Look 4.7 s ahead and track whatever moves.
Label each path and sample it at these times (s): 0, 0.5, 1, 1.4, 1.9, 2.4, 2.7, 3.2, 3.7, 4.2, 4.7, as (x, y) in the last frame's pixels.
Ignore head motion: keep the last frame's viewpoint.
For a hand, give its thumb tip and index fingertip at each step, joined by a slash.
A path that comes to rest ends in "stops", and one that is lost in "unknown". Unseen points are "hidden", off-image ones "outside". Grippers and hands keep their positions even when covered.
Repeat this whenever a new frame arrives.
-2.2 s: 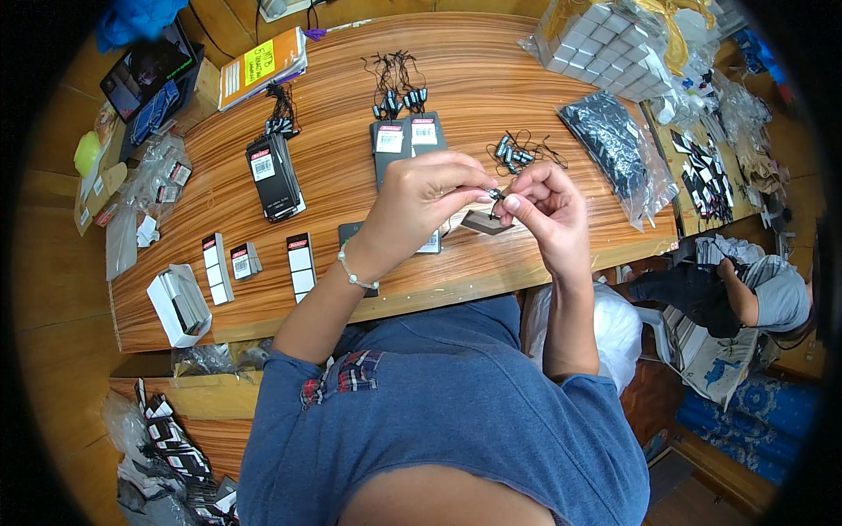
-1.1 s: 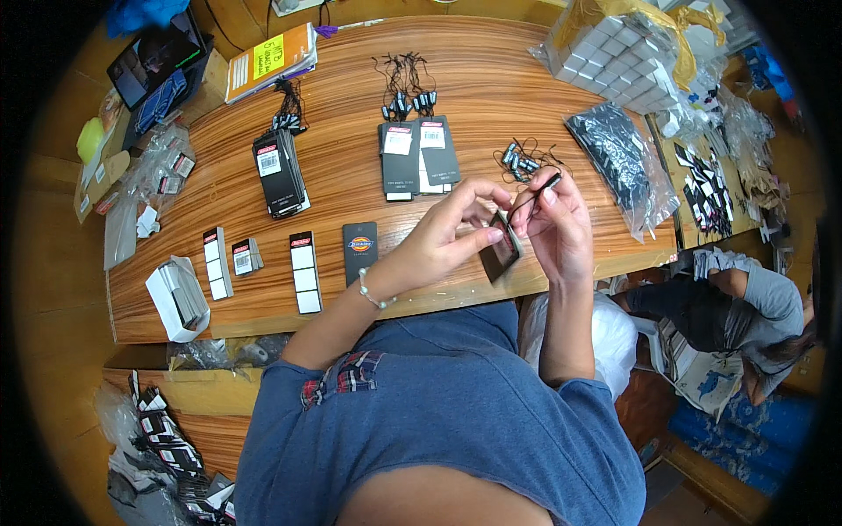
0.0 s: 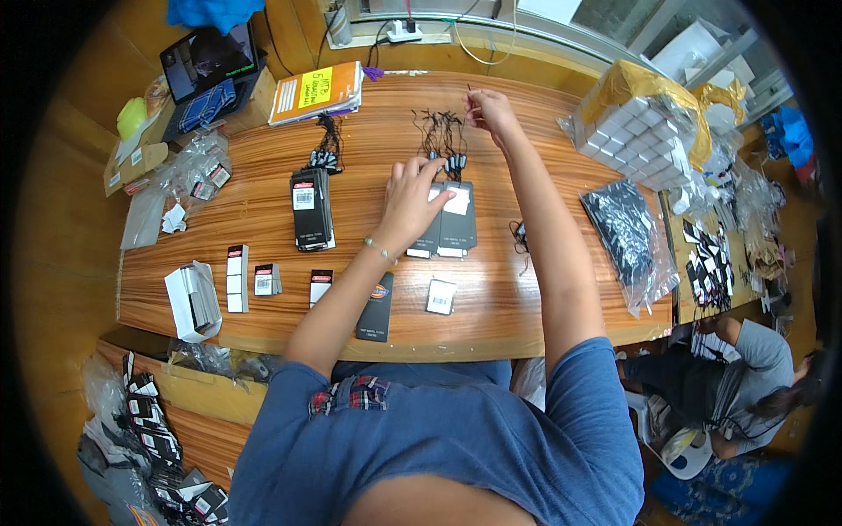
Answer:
black Dickies hang tag: (375, 308) (375, 308) (375, 308) (375, 300) (419, 318) (434, 317) (437, 317) (516, 310) (495, 313) (491, 272) (489, 273)
small barcode tag: (441, 296) (441, 296) (441, 296) (444, 292) (422, 307) (437, 306) (443, 310) (525, 309) (501, 309) (495, 271) (494, 269)
black string with plastic seal: hidden hidden hidden hidden hidden (555, 247) (563, 251) (537, 286) (512, 284) (523, 276) (495, 300)
left hand: (449, 195)/(443, 164) (381, 285)/(373, 238) (367, 306)/(367, 264) (367, 301)/(363, 262) (412, 306)/(411, 279) (423, 305)/(420, 279) (431, 306)/(432, 287) (520, 300)/(529, 291) (493, 299)/(501, 286) (487, 267)/(490, 249) (489, 266)/(490, 252)
right hand: (471, 93)/(465, 99) (470, 104)/(471, 100) (448, 297)/(454, 273) (449, 293)/(452, 278) (475, 284)/(481, 268) (550, 237)/(555, 235) (575, 235)/(577, 235) (552, 282)/(551, 266) (601, 266)/(598, 250) (541, 264)/(543, 252) (505, 269)/(513, 267)

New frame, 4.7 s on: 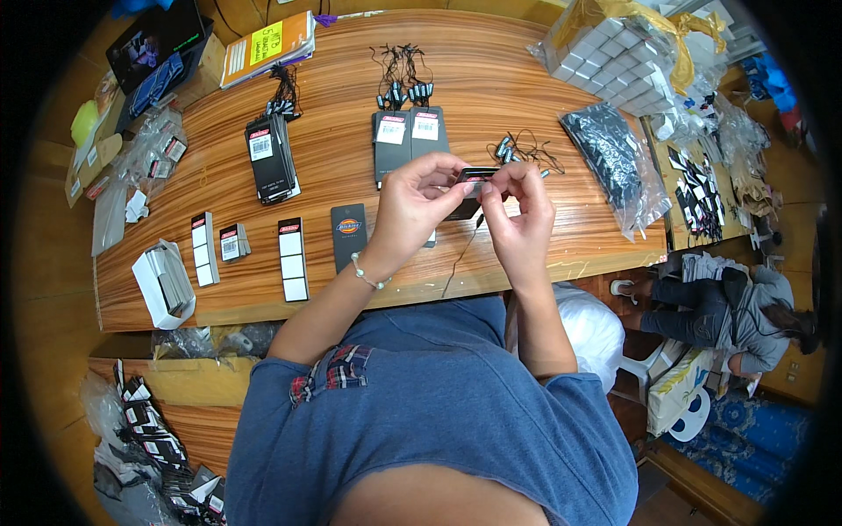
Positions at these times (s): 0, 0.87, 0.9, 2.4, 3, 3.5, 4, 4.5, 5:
black Dickies hang tag: (470, 195) (477, 192) (477, 192) (508, 203) (436, 229) (476, 230) (477, 224) (456, 239) (473, 218)
black string with plastic seal: (480, 221) (467, 227) (465, 227) (542, 171) hidden hidden hidden hidden (500, 171)
long white label tag with red and black top: (292, 259) (292, 259) (292, 259) (289, 260) (438, 198) (460, 199) (433, 162) (428, 147) (461, 174)
left hand: (469, 186)/(468, 170) (465, 193)/(473, 180) (465, 193)/(473, 180) (289, 256)/(280, 215) (439, 197)/(435, 175) (475, 204)/(473, 183) (471, 199)/(477, 185) (471, 193)/(483, 180) (450, 192)/(459, 182)
right hand: (487, 186)/(496, 182) (491, 184)/(506, 173) (490, 184)/(505, 173) (551, 177)/(554, 156) (476, 194)/(479, 194) (492, 191)/(500, 191) (505, 175)/(497, 165) (501, 161)/(493, 160) (569, 142)/(563, 140)

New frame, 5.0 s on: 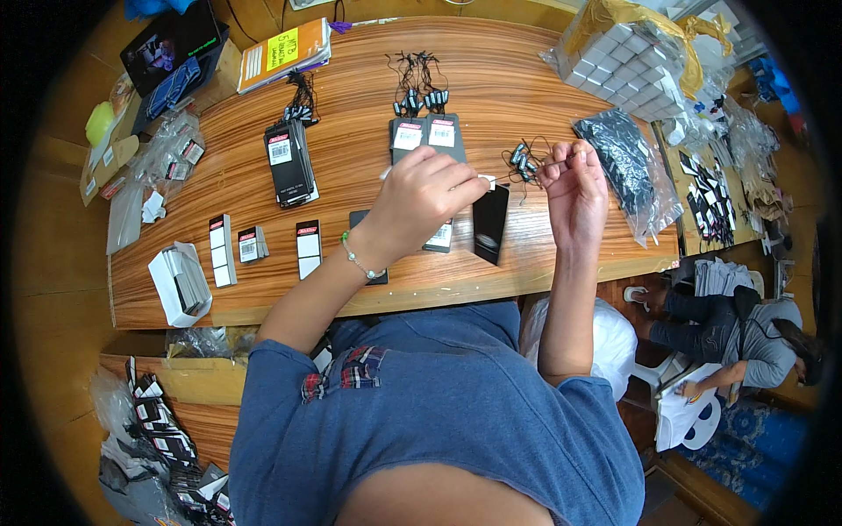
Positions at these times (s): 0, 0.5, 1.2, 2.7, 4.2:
black Dickies hang tag: (489, 224) (480, 240) (473, 179) (483, 225) (458, 226)
black string with plastic seal: (516, 178) (523, 166) (541, 175) (488, 198) (486, 170)
long white label tag with red and black top: (479, 180) (490, 197) hidden hidden hidden
left hand: (467, 197)/(476, 188) (487, 198)/(489, 185) (490, 200)/(476, 178) (475, 197)/(479, 194) (469, 210)/(478, 178)
right hand: (583, 149)/(577, 148) (552, 154)/(543, 153) (586, 160)/(575, 159) (503, 195)/(514, 178) (541, 113)/(535, 119)

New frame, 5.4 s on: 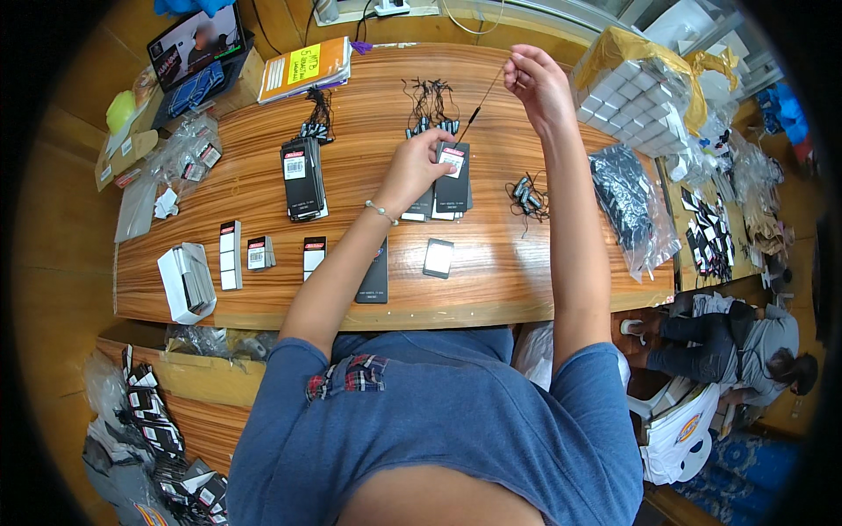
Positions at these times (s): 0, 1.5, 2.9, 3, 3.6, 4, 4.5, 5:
black Dickies hang tag: (374, 275) (374, 275) (437, 274) (441, 277) (490, 293) (467, 268) (455, 229) (455, 229)
small barcode tag: (438, 258) (434, 257) (440, 263) (445, 268) (493, 290) (470, 267) (458, 227) (456, 224)
black string with plastic seal: hidden hidden (557, 212) (567, 207) (512, 242) (501, 243) (450, 273) (459, 259)
left hand: (453, 171)/(453, 145) (371, 271)/(364, 232) (423, 260)/(422, 243) (430, 261)/(430, 245) (493, 281)/(495, 275) (460, 260)/(463, 250) (451, 224)/(448, 209) (458, 225)/(452, 217)
right hand: (517, 57)/(513, 52) (441, 254)/(452, 239) (571, 212)/(571, 208) (582, 208)/(581, 204) (542, 217)/(545, 208) (580, 196)/(585, 188) (477, 236)/(483, 227) (473, 231)/(484, 211)

